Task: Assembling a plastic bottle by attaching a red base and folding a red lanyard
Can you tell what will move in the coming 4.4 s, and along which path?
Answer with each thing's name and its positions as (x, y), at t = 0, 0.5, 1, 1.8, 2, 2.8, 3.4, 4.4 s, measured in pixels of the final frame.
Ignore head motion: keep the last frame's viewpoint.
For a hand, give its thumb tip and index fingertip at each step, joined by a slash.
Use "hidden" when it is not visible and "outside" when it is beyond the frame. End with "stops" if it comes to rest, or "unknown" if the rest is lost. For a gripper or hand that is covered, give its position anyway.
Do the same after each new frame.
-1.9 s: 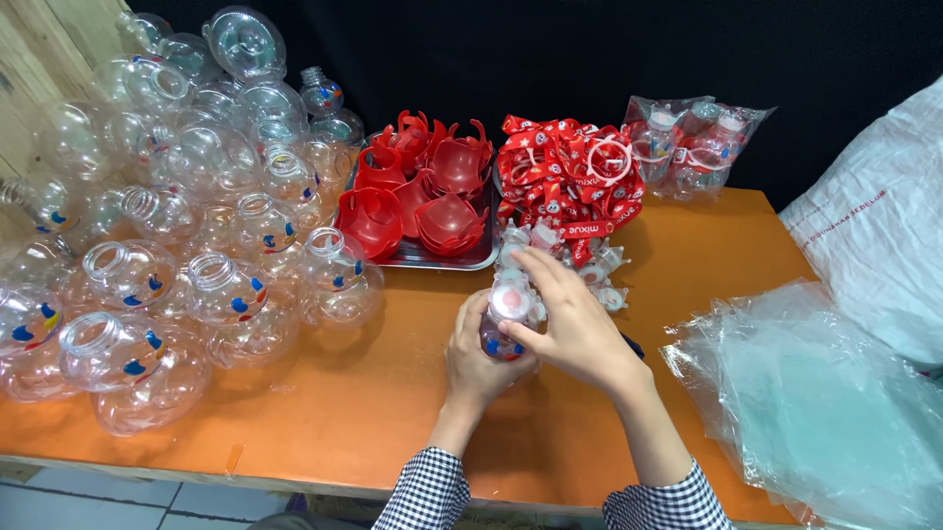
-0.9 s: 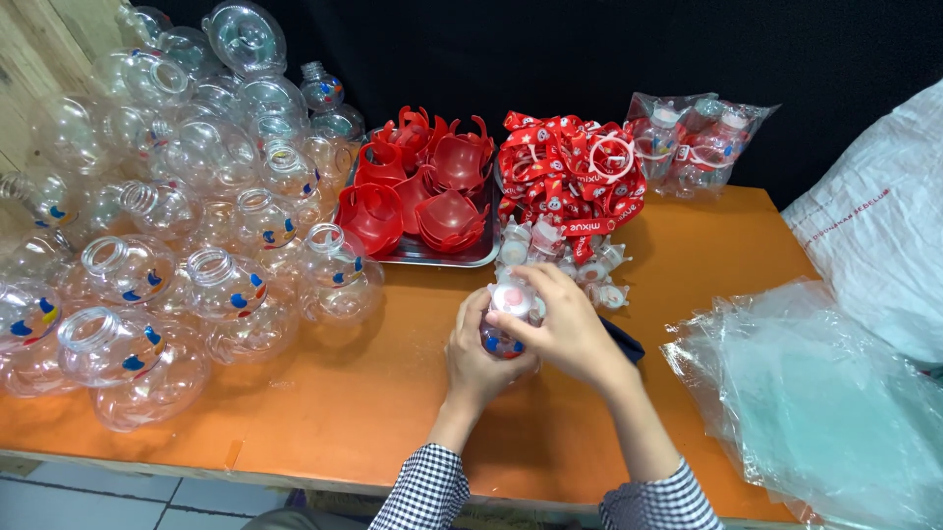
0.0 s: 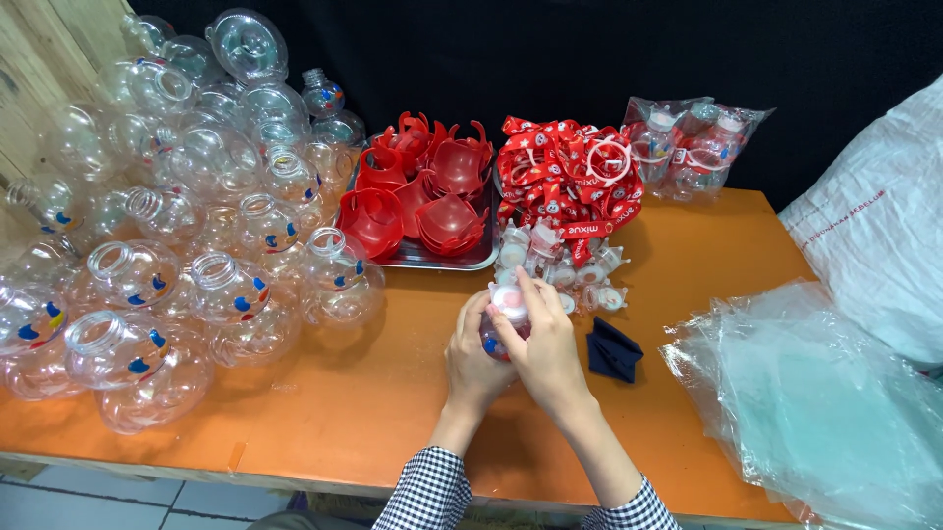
clear snowman bottle with red base: (498, 339) (499, 338) (507, 338) (470, 325) (460, 308) (457, 286) stops
white crown-shaped bottle cap: (510, 300) (511, 300) (512, 306) (475, 282) (464, 264) (460, 244) stops
left hand: (532, 347)/(493, 300) (534, 345)/(493, 297) (535, 346)/(493, 296) (474, 365)/(426, 317) (469, 347)/(417, 303) (468, 330)/(416, 292) (550, 276)/(545, 235) (557, 275)/(543, 236)
right hand: (492, 309)/(517, 268) (498, 318)/(517, 271) (489, 329)/(517, 271) (494, 375)/(514, 330) (488, 350)/(503, 314) (496, 332)/(505, 301) (562, 237)/(575, 209) (563, 228)/(570, 216)

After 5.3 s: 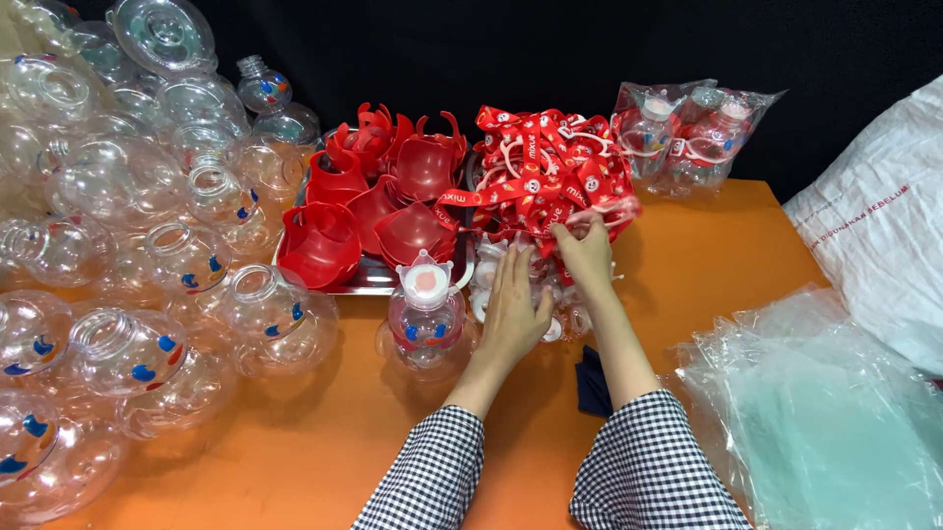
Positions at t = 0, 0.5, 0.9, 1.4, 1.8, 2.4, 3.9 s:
red lanyard with pink ring: (560, 199) (529, 221) (539, 379) (509, 417) (516, 455) (533, 471) (483, 447)
left hand: (551, 294)/(533, 248) (554, 311)/(524, 251) (512, 416)/(494, 403) (500, 493)/(488, 477) (481, 477)/(455, 470) (478, 463)/(465, 416) (455, 445)/(437, 421)
right hand: (556, 225)/(570, 221) (557, 241)/(568, 253) (539, 410)/(555, 433) (541, 447)/(524, 448) (586, 407)/(579, 393) (581, 405)/(568, 366) (566, 385)/(562, 376)

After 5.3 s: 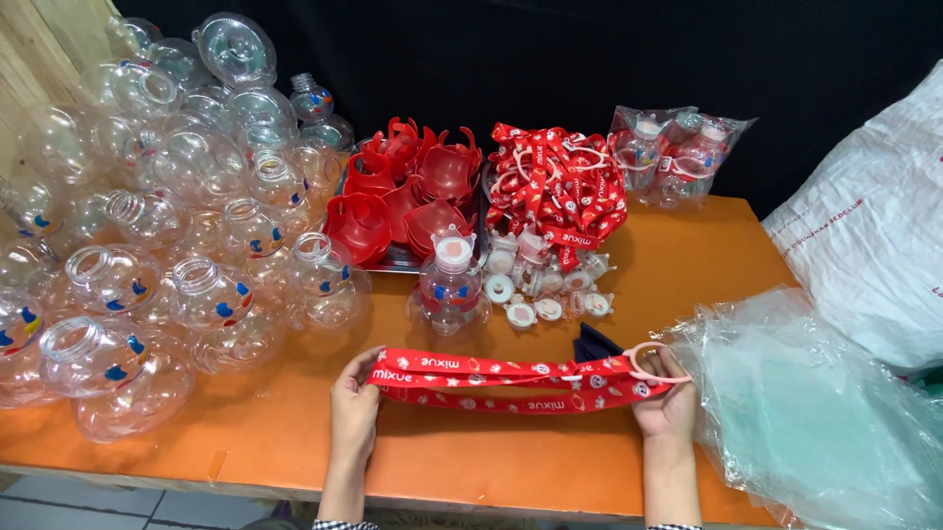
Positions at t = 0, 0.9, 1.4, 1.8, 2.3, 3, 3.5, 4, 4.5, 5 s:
red lanyard with pink ring: (519, 384) (506, 390) (508, 401) (485, 402) (520, 380) (517, 368) (523, 385) stops
left hand: (377, 386)/(382, 348) (376, 390)/(365, 361) (496, 419)/(497, 377) (544, 389)/(537, 395) (433, 359)/(447, 341) (365, 351)/(366, 319) (405, 374)/(394, 356) (391, 391)/(388, 355) (381, 392)/(386, 373) (375, 385)/(379, 374)
right hand: (658, 350)/(662, 351) (654, 344)/(645, 344) (596, 371)/(576, 354) (585, 389)/(578, 372) (584, 375)/(571, 360) (644, 366)/(651, 355) (654, 380)/(661, 368) (654, 386)/(663, 367) (649, 373)/(650, 361) (655, 353)/(645, 350)

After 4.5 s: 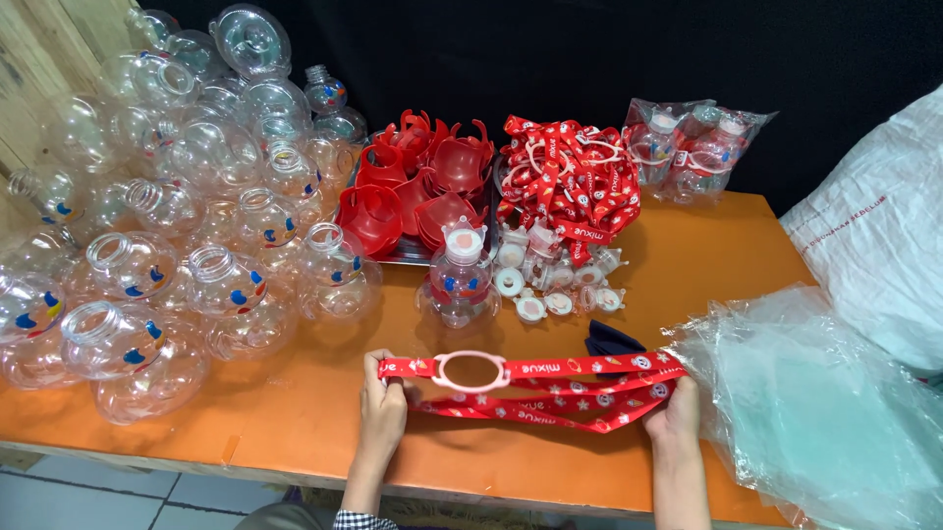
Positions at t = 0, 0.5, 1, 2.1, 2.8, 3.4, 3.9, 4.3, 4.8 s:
red lanyard with pink ring: (530, 386) (529, 378) (520, 376) (508, 373) (516, 392) (563, 391) (567, 390) (536, 393) (535, 382)
left hand: (390, 385)/(395, 366) (384, 378)/(388, 367) (370, 377)/(373, 363) (362, 377)/(377, 367) (428, 391)/(412, 364) (460, 413)/(449, 387) (448, 386)/(460, 385) (439, 366)/(439, 363) (421, 349)/(439, 327)
right hand: (660, 372)/(662, 360) (667, 351)/(657, 349) (653, 364)/(662, 345) (653, 360)/(651, 340) (552, 402)/(558, 385) (480, 421)/(487, 380) (525, 389)/(520, 379) (539, 359)/(532, 360) (604, 342)/(588, 336)

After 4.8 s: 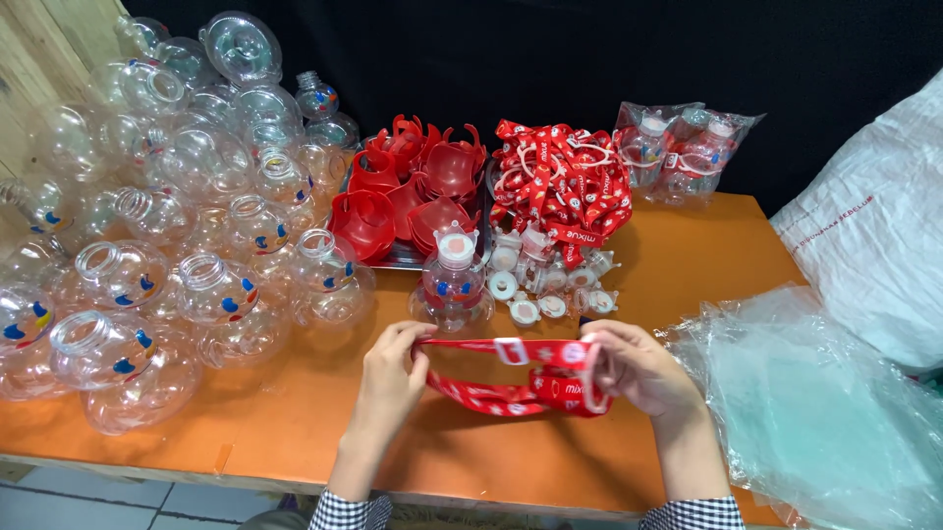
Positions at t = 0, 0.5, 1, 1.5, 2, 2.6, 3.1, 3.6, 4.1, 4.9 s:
red lanyard with pink ring: (530, 383) (521, 367) (520, 373) (532, 367) (520, 372) (502, 370) (484, 387) (483, 386) (488, 387) (454, 394)
left hand: (417, 351)/(434, 329) (399, 350)/(405, 316) (390, 386)/(397, 380) (386, 356)/(394, 342) (382, 358)/(370, 376) (369, 354)/(363, 371) (360, 357)/(350, 379) (383, 368)/(372, 369) (478, 387)/(480, 368) (485, 380)/(482, 387)
right hand: (599, 342)/(583, 337) (675, 313)/(653, 310) (675, 317)/(673, 333) (685, 330)/(679, 348) (666, 333)/(665, 349) (648, 342)/(642, 350) (622, 357)/(620, 376) (613, 355)/(614, 354) (566, 410)/(580, 350) (535, 413)/(560, 349)

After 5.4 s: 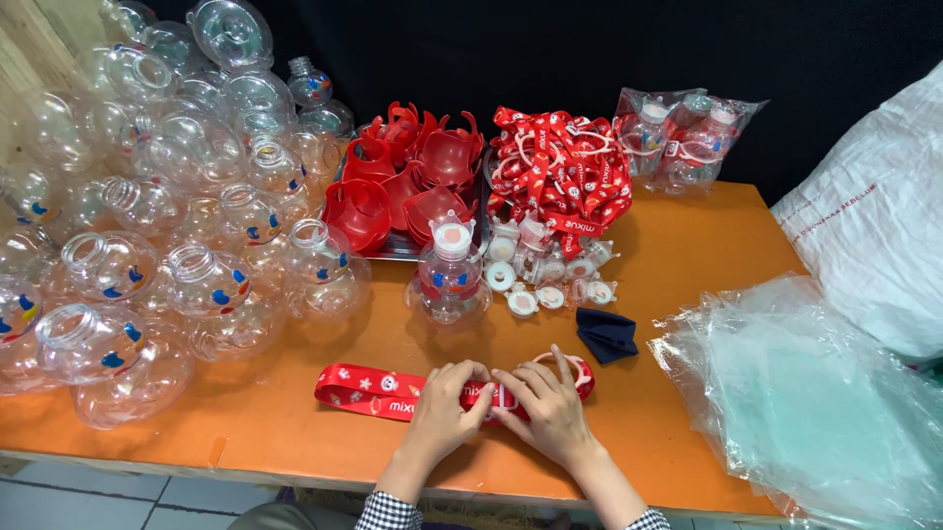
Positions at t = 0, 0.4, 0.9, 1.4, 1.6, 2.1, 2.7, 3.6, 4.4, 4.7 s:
left hand: (488, 389)/(487, 384) (493, 395)/(485, 388) (487, 391)/(479, 392) (486, 387)/(482, 387) (491, 398)/(472, 393) (485, 392)/(471, 399) (463, 373)/(457, 383) (504, 397)/(505, 359) (500, 383)/(496, 393) (496, 379)/(495, 388)
right hand: (491, 404)/(497, 371) (493, 402)/(504, 373) (492, 402)/(505, 373) (498, 396)/(512, 374) (503, 395)/(519, 374) (500, 397)/(518, 377) (516, 384)/(526, 363) (514, 396)/(522, 369) (516, 392)/(533, 370) (517, 394)/(531, 372)

